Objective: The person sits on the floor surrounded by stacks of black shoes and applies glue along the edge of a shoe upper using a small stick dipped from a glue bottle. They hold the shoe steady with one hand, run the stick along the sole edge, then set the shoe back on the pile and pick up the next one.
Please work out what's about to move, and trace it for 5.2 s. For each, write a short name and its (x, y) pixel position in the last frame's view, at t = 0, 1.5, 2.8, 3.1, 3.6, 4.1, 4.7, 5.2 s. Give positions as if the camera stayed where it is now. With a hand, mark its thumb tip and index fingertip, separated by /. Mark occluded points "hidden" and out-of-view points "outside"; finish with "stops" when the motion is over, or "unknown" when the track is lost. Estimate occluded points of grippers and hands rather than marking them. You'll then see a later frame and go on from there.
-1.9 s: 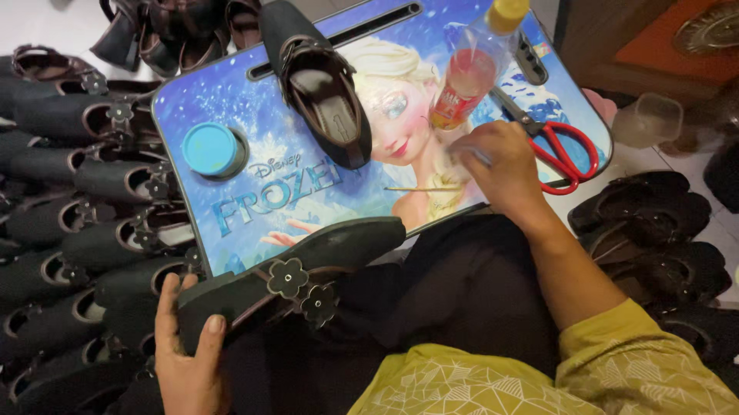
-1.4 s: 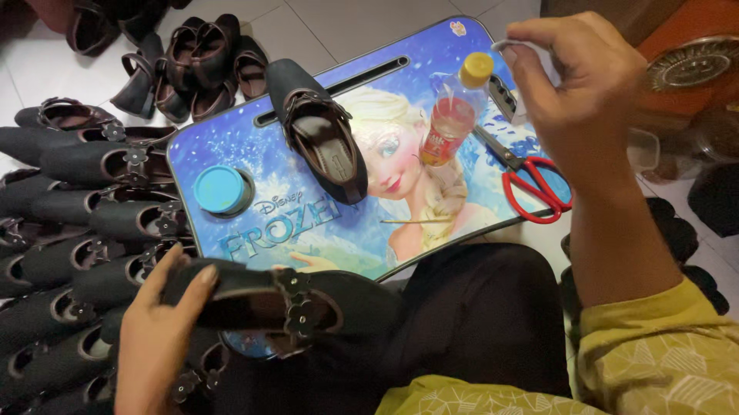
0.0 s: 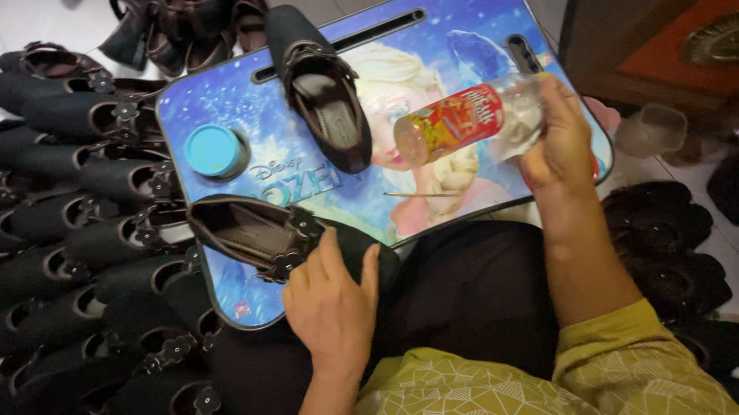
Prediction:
black shoe with flower strap: (291, 244) (258, 283) (253, 286) (251, 288) (262, 285) (264, 283) (264, 295) (246, 307)
white cloth: (522, 121) (310, 303) (300, 313) (310, 318) (301, 317) (355, 278) (366, 230) (358, 234)
plastic bottle with red label and yellow cap: (468, 121) (404, 131) stops
left hand: (373, 244)/(326, 230) (281, 318)/(294, 307) (273, 324)/(289, 311) (270, 326)/(285, 315) (274, 319)/(291, 312) (278, 319)/(278, 309) (267, 318)/(279, 314) (262, 350)/(263, 322)
right hand: (551, 81)/(542, 79) (298, 289)/(283, 275) (276, 298)/(267, 291) (289, 316)/(283, 310) (287, 302)/(282, 292) (353, 246)/(347, 238) (369, 207)/(367, 201) (351, 199)/(357, 196)

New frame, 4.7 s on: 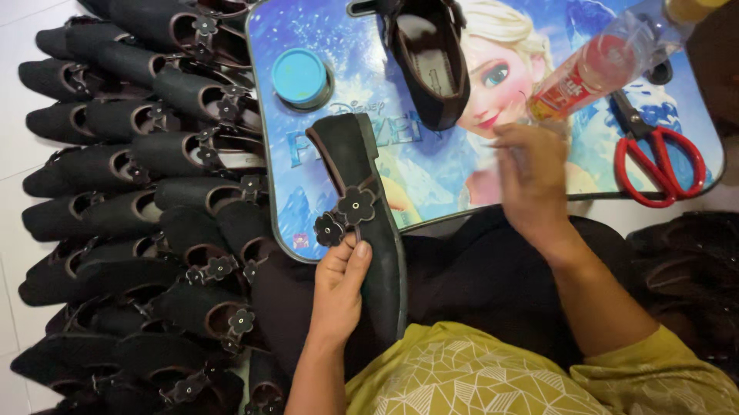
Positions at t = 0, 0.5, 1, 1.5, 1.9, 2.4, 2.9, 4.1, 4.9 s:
white cloth: (490, 175) (510, 171) stops
left hand: (365, 245)/(376, 244) (370, 271)/(369, 246) (430, 273)/(404, 234) (426, 264)/(399, 234) (426, 253)/(403, 239) stops
right hand: (497, 151)/(502, 143) (510, 131)/(526, 126) (468, 249)/(459, 230) (460, 255)/(454, 237) (450, 254)/(449, 240) (450, 248)/(449, 234) (456, 255)/(446, 235) (449, 248)/(445, 238) (444, 253)/(443, 242)

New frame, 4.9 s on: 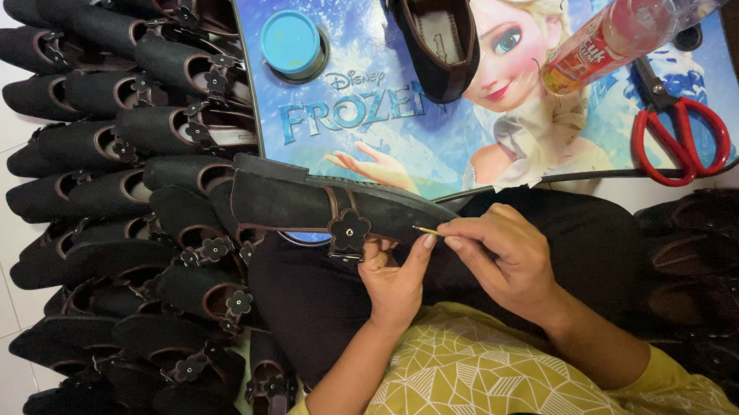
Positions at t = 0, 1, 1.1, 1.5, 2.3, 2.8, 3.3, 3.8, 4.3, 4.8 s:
thin wooden stick: (448, 235) (452, 231) (449, 235) (448, 240) (450, 243) (455, 235) (447, 239) (439, 227) stops
left hand: (431, 238)/(408, 224) (428, 241)/(403, 224) (428, 237)/(403, 221) (427, 241)/(404, 223) (428, 242)/(404, 219) (427, 241)/(404, 220) (420, 247)/(406, 224) (385, 241)/(393, 222) stops
right hand: (450, 240)/(450, 228) (449, 238)/(454, 226) (447, 241)/(452, 231) (449, 243)/(449, 231) (445, 247)/(450, 238) (453, 239)/(453, 226) (446, 247)/(444, 232) (435, 238)/(435, 220) (438, 229)/(433, 220) (433, 241)/(432, 223)

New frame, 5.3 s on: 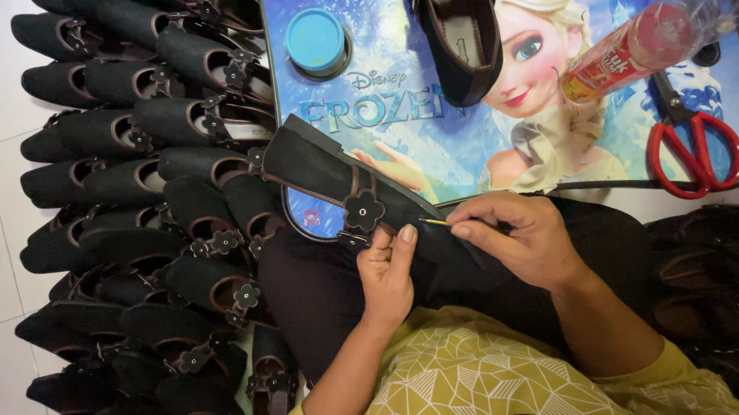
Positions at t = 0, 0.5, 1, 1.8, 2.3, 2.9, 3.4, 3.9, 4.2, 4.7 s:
black shoe with flower strap: (367, 198) (367, 197) (367, 198) (373, 195) (374, 196) (374, 195) (372, 193) (372, 195) (377, 210) (387, 218)
thin wooden stick: (460, 225) (454, 220) (465, 218) (473, 223) (472, 229) (470, 223) (468, 218) (467, 221) (497, 217) (478, 220)
left hand: (410, 231)/(419, 218) (413, 232)/(420, 219) (434, 243)/(422, 217) (448, 239)/(437, 215) (448, 238)/(437, 216) (449, 237)/(438, 217) (446, 237)/(436, 218) (445, 237)/(435, 219) (431, 232)/(423, 216) (451, 222)/(448, 210)
right hand: (462, 227)/(460, 218) (457, 230)/(452, 216) (469, 223)/(463, 211) (478, 232)/(473, 219) (475, 234)/(472, 223) (473, 227)/(469, 217) (473, 227)/(468, 216) (472, 224)/(465, 217) (500, 226)/(498, 212) (475, 222)/(478, 211)

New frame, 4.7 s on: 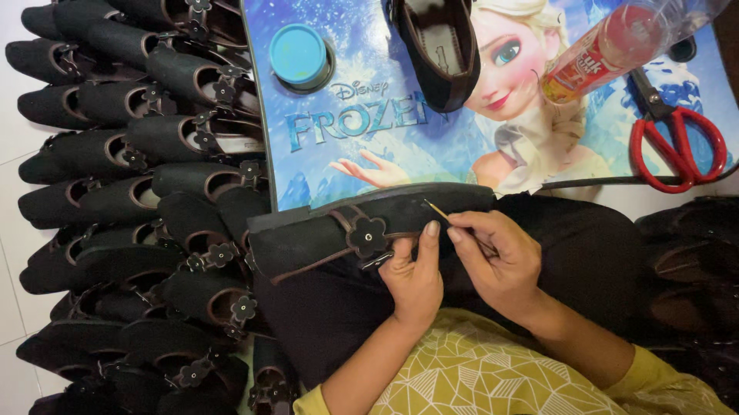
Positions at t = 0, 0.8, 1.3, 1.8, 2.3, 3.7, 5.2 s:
thin wooden stick: (460, 226) (462, 224) (467, 212) (471, 216) (475, 213) (462, 231) (456, 232)
right hand: (457, 227)/(458, 217) (459, 228)/(463, 217) (470, 217)/(471, 210) (477, 218)/(472, 211) (480, 215)/(472, 210) (464, 234)/(464, 221) (453, 232)/(456, 221)

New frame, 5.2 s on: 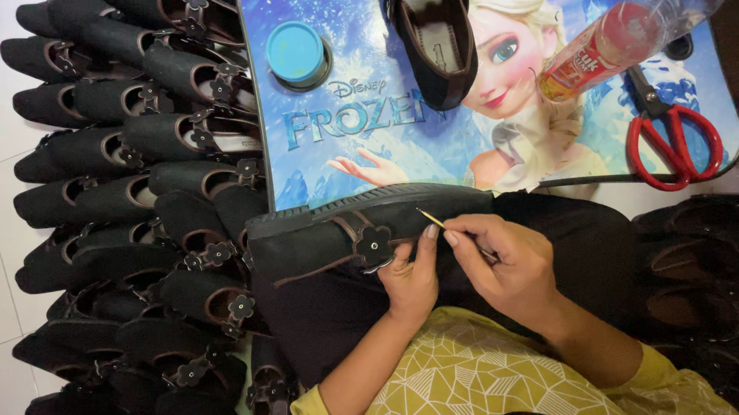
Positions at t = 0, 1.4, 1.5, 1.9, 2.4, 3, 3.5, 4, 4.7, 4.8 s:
black shoe with flower strap: (368, 232) (364, 205) stops
thin wooden stick: (455, 233) (454, 214) (455, 214) (462, 206) (455, 212) (454, 213) (442, 208) (450, 210) (525, 108) (525, 108)
left hand: (433, 234)/(431, 225) (427, 214)/(424, 205) (427, 215)/(424, 205) (428, 214)/(422, 203) (427, 214)/(422, 201) (426, 211)/(424, 202) (403, 208)/(405, 242) (401, 209)/(408, 235) (446, 214)/(424, 192) (449, 217)/(427, 198)
right hand: (452, 232)/(456, 221) (448, 218)/(455, 205) (452, 218)/(457, 204) (460, 209)/(463, 197) (455, 214)/(457, 201) (455, 211)/(458, 202) (440, 213)/(449, 208) (462, 211)/(462, 206) (597, 64)/outside (596, 42)/outside

